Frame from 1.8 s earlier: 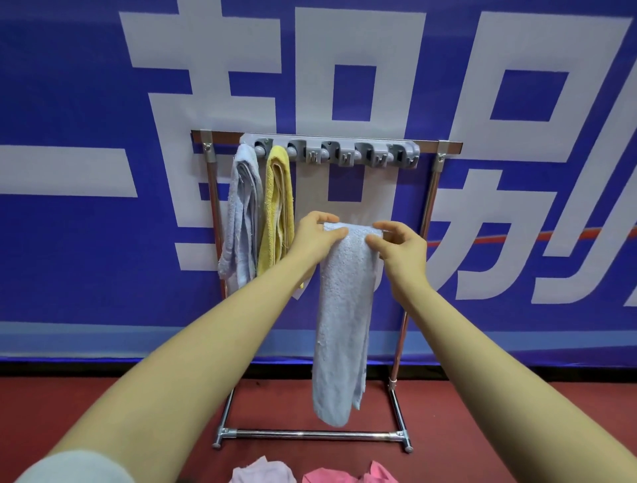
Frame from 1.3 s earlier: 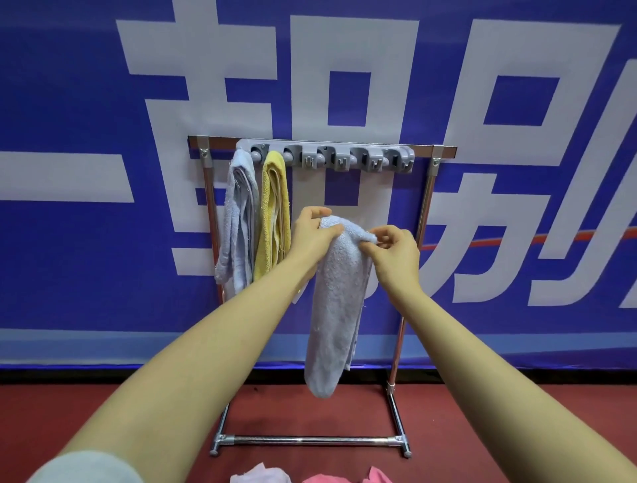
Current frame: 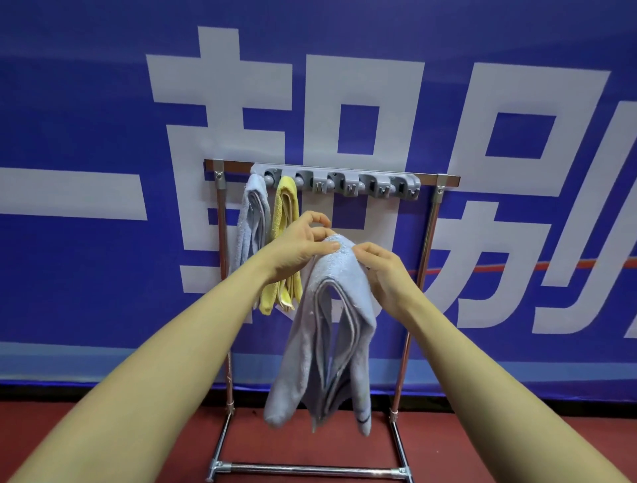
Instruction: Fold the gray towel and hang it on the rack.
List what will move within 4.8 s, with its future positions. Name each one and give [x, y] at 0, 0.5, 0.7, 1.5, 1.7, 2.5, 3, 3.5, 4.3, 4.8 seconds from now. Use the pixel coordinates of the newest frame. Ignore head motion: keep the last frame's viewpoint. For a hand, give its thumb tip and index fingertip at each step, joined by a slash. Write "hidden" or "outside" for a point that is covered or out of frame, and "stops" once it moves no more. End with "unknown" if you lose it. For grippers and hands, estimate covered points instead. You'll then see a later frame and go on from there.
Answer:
gray towel with stripes: [326, 329] [328, 292] [324, 280] [314, 243] [313, 246] [309, 243] [317, 248] [315, 245] [326, 241] [324, 240]
left hand: [339, 247]/[334, 225] [330, 227]/[334, 232] [325, 207]/[332, 210] [315, 170]/[314, 179] [315, 173]/[314, 178] [307, 188]/[316, 179] [296, 218]/[285, 215] [301, 205]/[300, 194] [322, 249]/[307, 238] [311, 241]/[307, 242]
right hand: [348, 249]/[346, 258] [352, 216]/[348, 220] [351, 203]/[346, 207] [332, 186]/[328, 190] [329, 192]/[325, 199] [304, 205]/[313, 195] [340, 210]/[334, 194] [323, 209]/[319, 204] [336, 234]/[330, 232] [336, 238]/[330, 236]

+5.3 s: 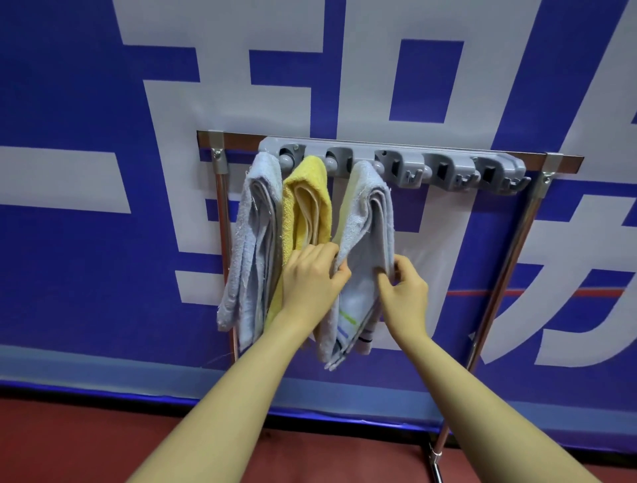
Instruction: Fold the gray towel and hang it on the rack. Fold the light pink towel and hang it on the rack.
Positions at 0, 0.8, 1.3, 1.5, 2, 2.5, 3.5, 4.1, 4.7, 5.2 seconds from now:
left hand: [338, 258]/[332, 263] [342, 280]/[339, 271] [324, 365]/[321, 341] [317, 426]/[315, 395] outside outside outside [270, 478]/outside [368, 412]/[366, 406] [321, 408]/[314, 418]
right hand: [380, 271]/[377, 265] [360, 280]/[359, 259] [371, 358]/[364, 331] [373, 406]/[366, 373] outside outside outside [343, 473]/[340, 477] [362, 455]/[371, 422] [392, 379]/[373, 373]

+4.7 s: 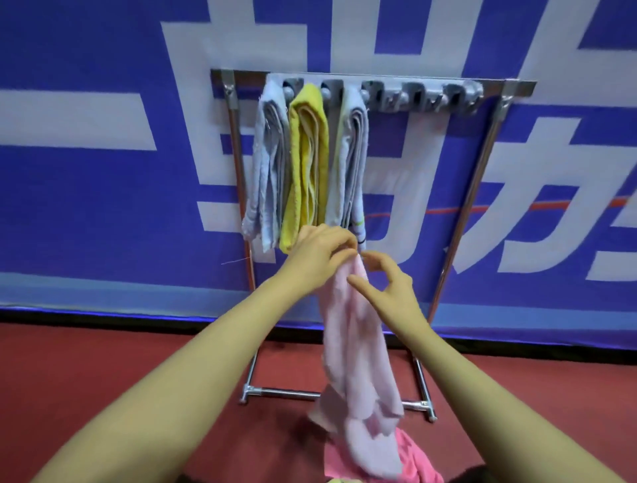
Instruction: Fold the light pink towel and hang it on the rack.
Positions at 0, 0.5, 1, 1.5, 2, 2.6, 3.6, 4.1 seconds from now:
light pink towel: [358, 368] [317, 339] [342, 339] [344, 329] [323, 322] [338, 328] [343, 347] [330, 336]
left hand: [351, 248]/[351, 249] [321, 246]/[317, 254] [345, 216]/[349, 221] [336, 236]/[333, 234] [349, 204]/[353, 203] [352, 216]/[339, 201] [337, 220]/[337, 223] [356, 220]/[353, 219]
right hand: [349, 277]/[355, 261] [365, 217]/[353, 217] [364, 241]/[365, 224] [367, 212]/[361, 219] [362, 234]/[358, 237] [358, 214]/[352, 216] [398, 232]/[393, 224] [366, 222]/[364, 227]

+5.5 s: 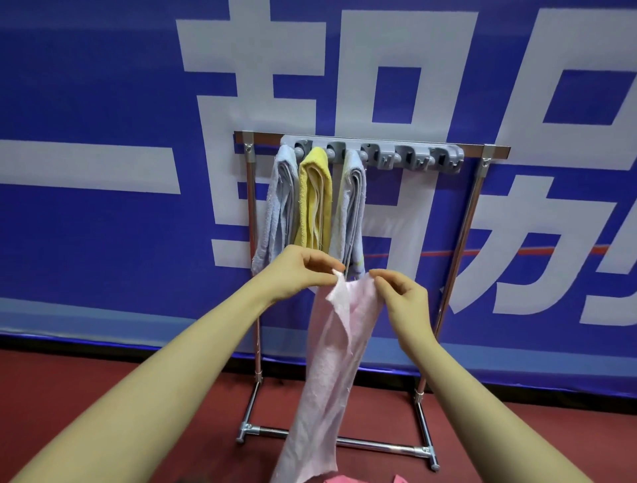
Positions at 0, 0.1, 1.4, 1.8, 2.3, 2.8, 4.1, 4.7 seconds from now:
light pink towel: [328, 368] [323, 368] [344, 358] [350, 352] [370, 353] [372, 358] [351, 347] [359, 353]
left hand: [335, 279]/[343, 268] [340, 273]/[341, 269] [353, 267]/[351, 264] [341, 264]/[346, 250] [363, 277]/[355, 273] [339, 269]/[323, 272] [331, 226]/[334, 223] [333, 248]/[346, 229]
right hand: [377, 280]/[370, 272] [374, 278]/[370, 262] [379, 250]/[375, 243] [392, 241]/[390, 234] [404, 238]/[403, 233] [416, 243]/[411, 239] [411, 227]/[410, 228] [414, 237]/[414, 231]

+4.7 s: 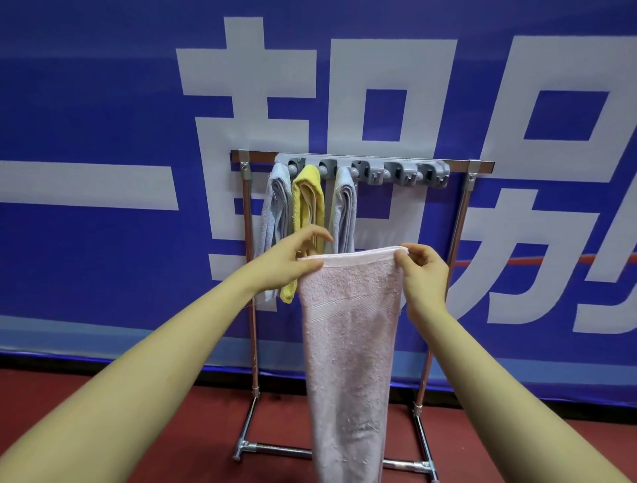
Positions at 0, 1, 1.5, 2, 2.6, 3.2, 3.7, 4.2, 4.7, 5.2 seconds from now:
light pink towel: [349, 364] [353, 366] [348, 362] [339, 359] [342, 351] [354, 341] [347, 339] [335, 343] [334, 333] [349, 353]
left hand: [324, 262]/[335, 243] [357, 266]/[359, 262] [363, 254]/[358, 250] [364, 247]/[355, 248] [344, 247]/[343, 239] [345, 245]/[345, 241] [344, 269]/[345, 267] [349, 231]/[350, 233] [323, 220]/[323, 224] [334, 258]/[342, 271]
right hand: [401, 250]/[401, 244] [374, 261]/[373, 255] [365, 257]/[363, 248] [367, 254]/[364, 241] [373, 234]/[368, 225] [383, 216]/[379, 208] [397, 208]/[396, 205] [388, 244]/[373, 254] [347, 279]/[347, 278] [364, 255]/[366, 252]

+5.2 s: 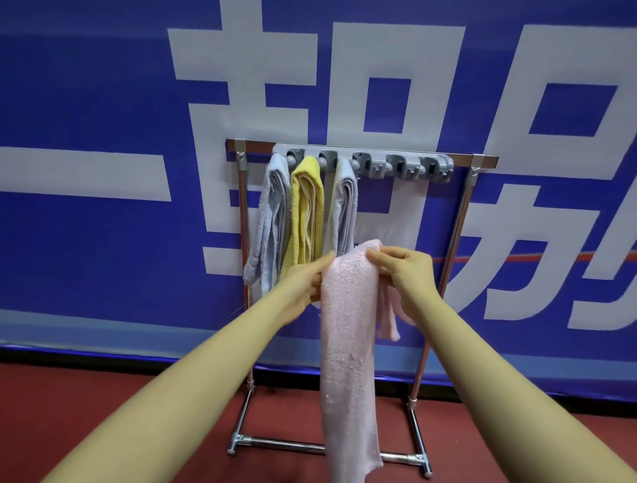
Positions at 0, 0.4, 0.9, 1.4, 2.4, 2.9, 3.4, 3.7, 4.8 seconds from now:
light pink towel: [349, 354] [368, 349] [344, 322] [359, 338] [352, 330] [345, 332] [362, 334] [355, 340] [343, 332]
left hand: [335, 256]/[343, 268] [356, 269]/[352, 274] [350, 227]/[348, 229] [340, 242]/[339, 234] [369, 228]/[367, 230] [342, 223]/[336, 230] [354, 250]/[336, 235] [357, 240]/[350, 228] [349, 228]/[347, 201]
right hand: [366, 253]/[368, 249] [389, 241]/[390, 237] [376, 262]/[391, 222] [370, 245]/[384, 239] [398, 236]/[409, 231] [368, 255]/[380, 254] [386, 245]/[393, 247] [392, 240]/[398, 241] [374, 252]/[377, 254]

